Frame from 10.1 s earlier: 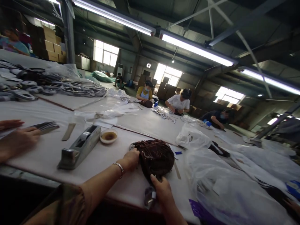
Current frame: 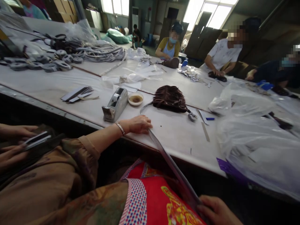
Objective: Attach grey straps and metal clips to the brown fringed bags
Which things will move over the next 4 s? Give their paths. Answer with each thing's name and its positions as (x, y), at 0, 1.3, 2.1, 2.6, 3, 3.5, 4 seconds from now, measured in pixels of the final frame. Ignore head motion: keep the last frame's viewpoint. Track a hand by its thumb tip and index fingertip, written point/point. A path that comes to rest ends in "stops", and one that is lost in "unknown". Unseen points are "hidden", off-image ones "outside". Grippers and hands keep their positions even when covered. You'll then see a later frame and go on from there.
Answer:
long grey strap: (166, 157) (123, 124) (129, 121) (127, 124) (126, 125) stops
left hand: (148, 133)/(150, 130) (177, 145)/(177, 142) (176, 140)/(172, 144) (188, 141)/(184, 145) (176, 141)/(172, 141) (183, 141)/(181, 142) (179, 145)/(179, 145)
right hand: (197, 209)/(199, 217) (181, 143)/(179, 146) (197, 133)/(195, 133) (196, 134)/(194, 136) (202, 133)/(201, 136) (199, 134)/(195, 137) (188, 141)/(184, 143)

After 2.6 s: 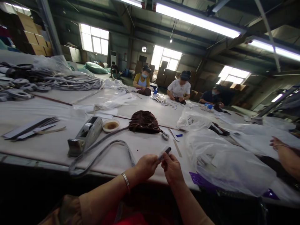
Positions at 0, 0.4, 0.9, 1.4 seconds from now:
left hand: (160, 162)/(158, 167) (151, 165)/(149, 165) (158, 163)/(157, 165) (155, 168)/(156, 168)
right hand: (165, 153)/(165, 156) (172, 152)/(172, 154) (170, 152)/(168, 157) (163, 162)/(160, 165)

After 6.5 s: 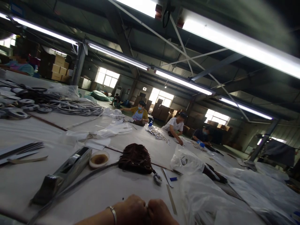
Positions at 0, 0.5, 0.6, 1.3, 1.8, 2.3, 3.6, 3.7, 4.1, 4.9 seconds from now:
long grey strap: (75, 186) (50, 217) (55, 210) (71, 193) (71, 204) (78, 200) (92, 203) (95, 197) (96, 195) (107, 194)
left hand: (144, 221)/(141, 221) (147, 221)/(149, 220) (145, 220)/(146, 217) (140, 216)/(140, 216) (141, 224)/(141, 222) (141, 222)/(142, 219) (139, 218)/(143, 219) (139, 220)/(144, 219) (138, 223)/(141, 220) outside
right hand: (149, 209)/(150, 215) (154, 208)/(152, 214) (152, 210)/(152, 215) (149, 209)/(148, 216) (149, 213)/(150, 221) (148, 214)/(148, 219) (146, 206)/(147, 209) (148, 208)/(147, 213) (144, 203)/(144, 210) (146, 215)/(145, 220)

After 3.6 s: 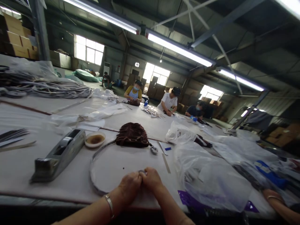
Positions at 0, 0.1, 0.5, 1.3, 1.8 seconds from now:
long grey strap: (92, 175) (94, 170) (95, 168) (106, 167) (112, 167)
left hand: (137, 180)/(141, 180) (138, 181)/(142, 180) (137, 183)/(139, 181) (138, 189)/(138, 185) (138, 188)/(136, 185)
right hand: (143, 171)/(144, 173) (145, 172)/(144, 175) (141, 169)/(141, 174) (143, 177)/(143, 180) (142, 175)/(143, 179)

